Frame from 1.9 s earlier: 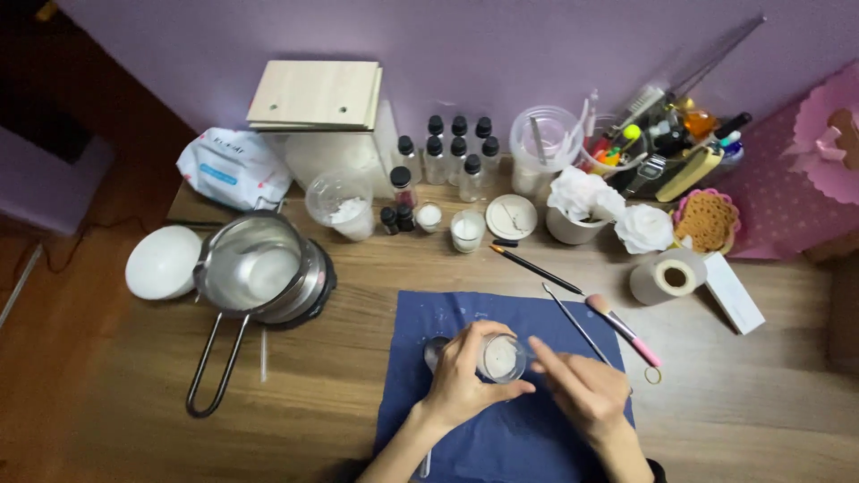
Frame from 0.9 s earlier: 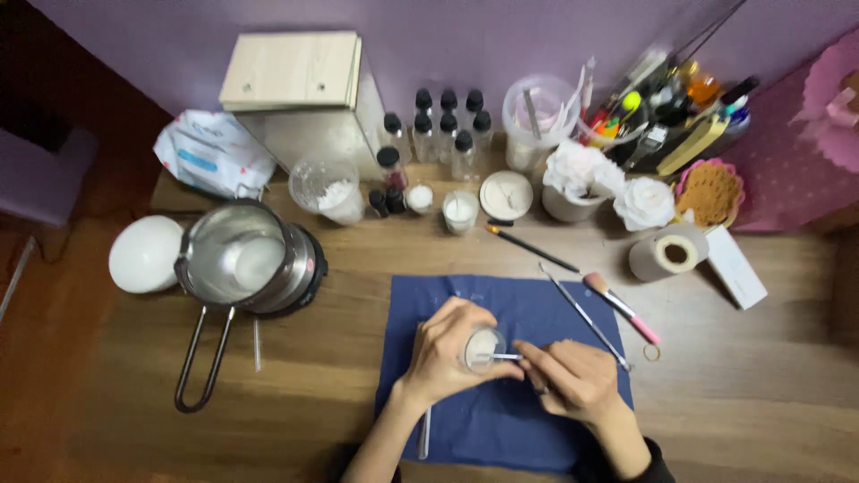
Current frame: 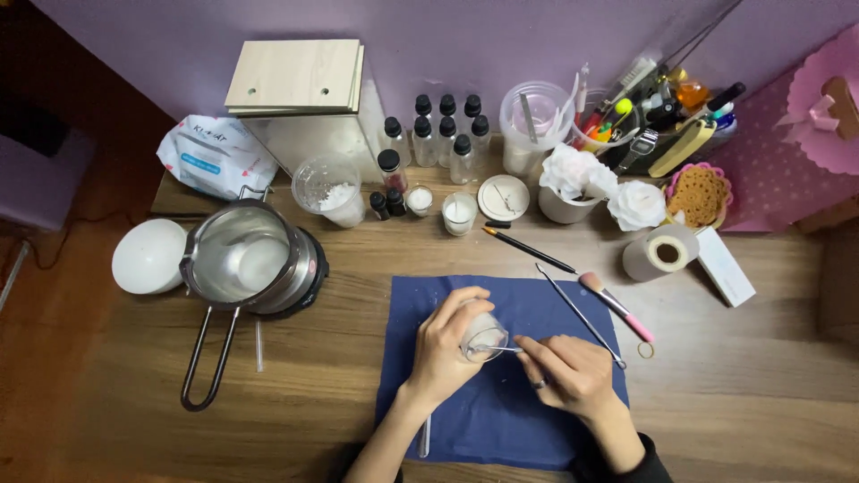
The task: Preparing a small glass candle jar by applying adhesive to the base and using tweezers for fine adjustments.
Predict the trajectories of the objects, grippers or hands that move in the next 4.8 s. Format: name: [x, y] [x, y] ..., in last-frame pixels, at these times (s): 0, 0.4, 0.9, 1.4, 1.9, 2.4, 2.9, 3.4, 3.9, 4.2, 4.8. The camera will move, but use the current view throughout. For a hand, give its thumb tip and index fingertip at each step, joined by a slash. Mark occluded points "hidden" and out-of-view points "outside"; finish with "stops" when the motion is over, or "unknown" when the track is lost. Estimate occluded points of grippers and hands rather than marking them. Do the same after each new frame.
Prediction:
left hand: [490, 341]/[491, 310] [507, 360]/[487, 312] [515, 359]/[487, 314] [513, 357]/[490, 317] [504, 341]/[482, 308] [507, 352]/[481, 312] [508, 348]/[485, 319] [512, 358]/[483, 315] [515, 364]/[485, 319] [516, 361]/[484, 318] [511, 349]/[481, 315]

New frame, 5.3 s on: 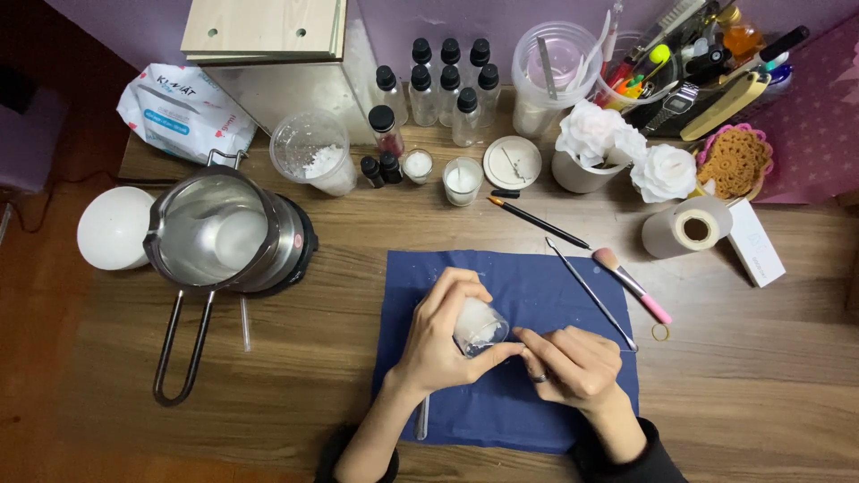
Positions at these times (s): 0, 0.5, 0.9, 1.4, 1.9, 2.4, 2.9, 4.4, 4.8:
left hand: [523, 352]/[486, 302] [515, 339]/[490, 301] [514, 341]/[489, 299] [517, 346]/[493, 305] [512, 334]/[488, 296] [510, 324]/[482, 289] [518, 353]/[493, 310] [511, 318]/[474, 288] [509, 324]/[471, 285]
right hand: [527, 351]/[519, 332] [527, 343]/[520, 325] [525, 340]/[517, 327] [523, 345]/[519, 333] [520, 340]/[516, 325] [518, 335]/[514, 324] [524, 348]/[520, 339] [520, 336]/[517, 325] [518, 337]/[513, 327]

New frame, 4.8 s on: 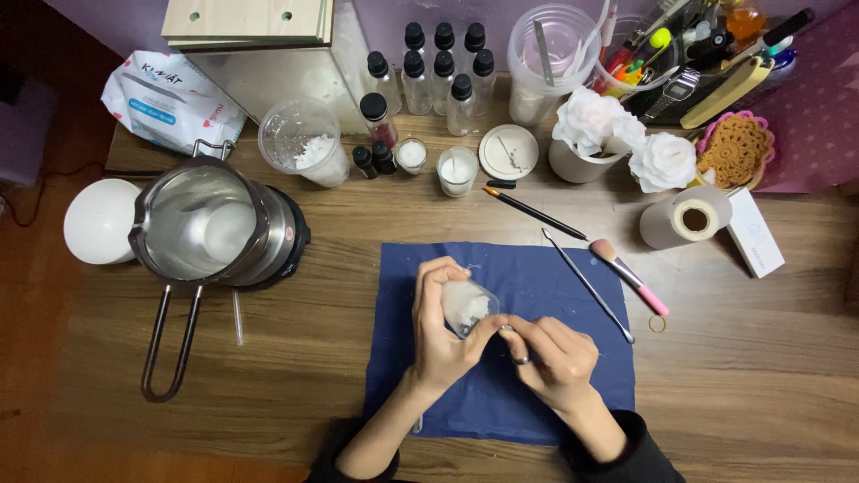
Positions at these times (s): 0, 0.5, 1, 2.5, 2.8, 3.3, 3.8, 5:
small glass candle jar with white wax: [468, 307] [454, 318] [467, 311] [486, 309] [490, 311] [484, 309] stops
thin metal spatula tool: [506, 327] [531, 330] [535, 322] [523, 335] [512, 328] [511, 332] [517, 338] [514, 328]
left hand: [504, 319]/[466, 280] [476, 313]/[471, 303] [502, 323]/[500, 317] [512, 338]/[506, 286] [525, 342]/[499, 283] [518, 334]/[493, 286] [524, 343]/[494, 287] [517, 326]/[487, 282]
right hand: [513, 331]/[508, 321] [539, 328]/[541, 325] [543, 322]/[553, 324] [530, 337]/[528, 330] [520, 335]/[519, 327] [523, 336]/[518, 332] [527, 340]/[523, 333] [521, 328]/[518, 328]

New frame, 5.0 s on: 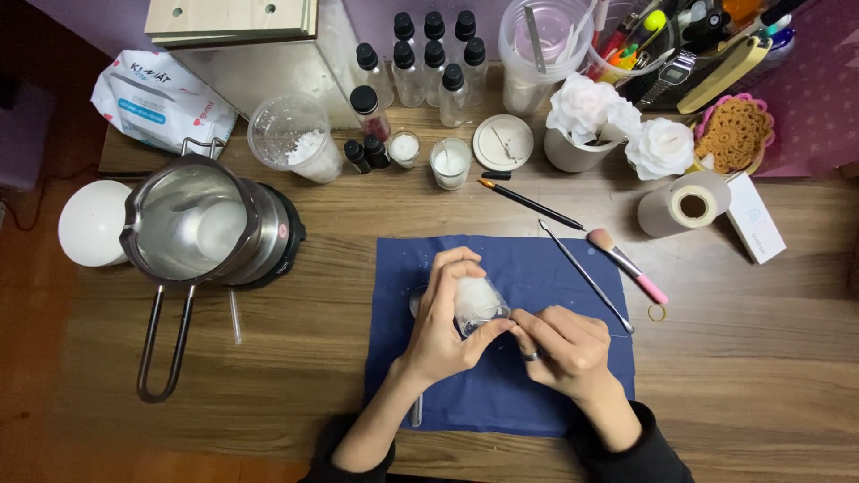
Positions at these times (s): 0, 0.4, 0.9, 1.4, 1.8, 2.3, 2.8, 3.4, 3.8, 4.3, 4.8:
small glass candle jar with white wax: [478, 303] [479, 302] [475, 298] [474, 294] [462, 278] [460, 289] [473, 290] stops
thin metal spatula tool: [510, 322] [510, 322] [507, 320] [504, 314] [522, 309] [518, 312] [505, 306] stops
left hand: [513, 320]/[481, 276] [512, 311]/[478, 271] [507, 312]/[469, 270] [509, 310]/[467, 267] [491, 308]/[449, 248] [481, 293]/[470, 262] [505, 309]/[472, 262] [504, 303]/[473, 263] [508, 304]/[472, 261] stops
right hand: [517, 322]/[515, 322] [520, 319]/[516, 319] [537, 312]/[513, 306] [536, 314]/[514, 302] [538, 310]/[532, 306] [531, 315]/[524, 308] [514, 306]/[515, 306] [515, 308]/[511, 308] [516, 308]/[512, 306] [520, 303]/[516, 302] [529, 304]/[517, 296]

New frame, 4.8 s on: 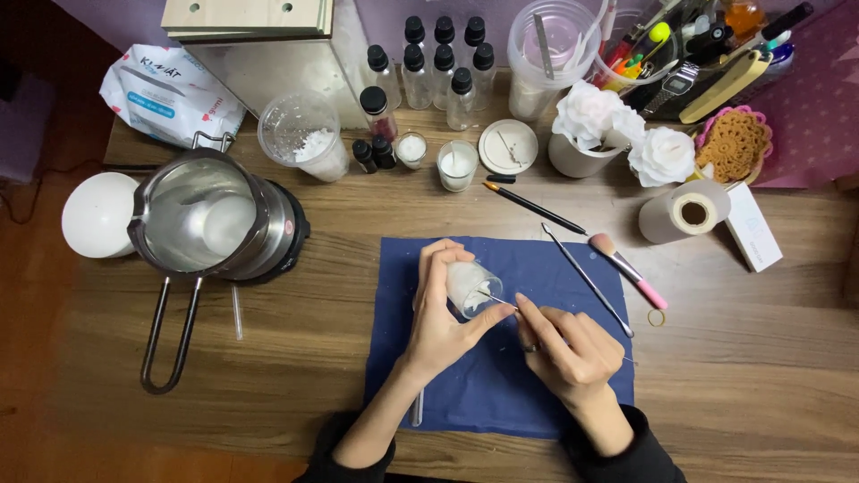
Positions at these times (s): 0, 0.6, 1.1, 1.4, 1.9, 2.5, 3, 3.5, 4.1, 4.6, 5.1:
small glass candle jar with white wax: [472, 290] [472, 292] [474, 294] [474, 295] [481, 297] [475, 291] [485, 294] [506, 300] [476, 298] [480, 303] [479, 305]
thin metal spatula tool: [509, 305] [505, 308] [503, 310] [503, 310] [511, 319] [507, 312] [508, 311] [534, 298] [511, 321] [514, 323] [512, 334]
left hand: [513, 307]/[471, 261] [511, 308]/[473, 265] [508, 306]/[473, 266] [508, 306]/[474, 266] [506, 306]/[482, 273] [509, 306]/[470, 266] [506, 312]/[490, 265] [522, 328]/[504, 265] [507, 318]/[486, 274] [520, 329]/[488, 281] [522, 345]/[487, 281]
right hand: [533, 306]/[521, 297] [534, 307]/[515, 299] [527, 309]/[514, 301] [526, 310]/[514, 301] [517, 319]/[514, 311] [524, 313]/[510, 307] [522, 315]/[511, 306] [545, 306]/[534, 288] [515, 321]/[510, 317] [522, 327]/[516, 325] [520, 339]/[512, 327]

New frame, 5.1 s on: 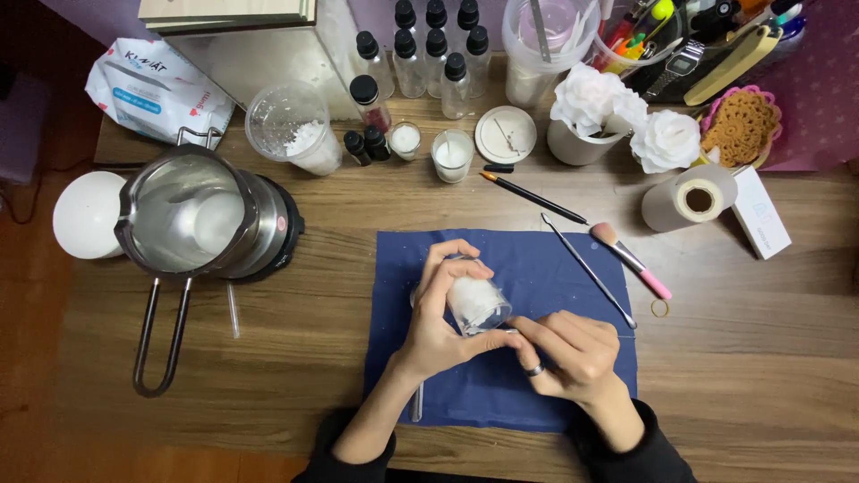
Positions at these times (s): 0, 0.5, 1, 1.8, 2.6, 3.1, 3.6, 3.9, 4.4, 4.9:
small glass candle jar with white wax: [476, 302] [483, 303] [481, 305] [477, 301] [471, 299] [451, 284] [446, 280] [450, 290] [454, 286] [467, 289]
thin metal spatula tool: [511, 330] [510, 327] [511, 329] [509, 321] [507, 316] [508, 303] [517, 320] [522, 328] [522, 327] [517, 322]
left hand: [522, 342]/[484, 277] [521, 338]/[490, 276] [519, 338]/[487, 277] [511, 322]/[482, 273] [510, 315]/[478, 276] [502, 299]/[455, 262] [443, 270]/[446, 254] [440, 272]/[456, 262] [444, 279]/[459, 252] [477, 285]/[478, 268]
right hand: [520, 335]/[512, 323] [525, 335]/[516, 321] [523, 336]/[515, 321] [522, 328]/[516, 317] [515, 317]/[512, 305] [523, 310]/[520, 293] [502, 318]/[534, 327] [495, 323]/[546, 342] [486, 335]/[545, 341] [503, 319]/[524, 329]

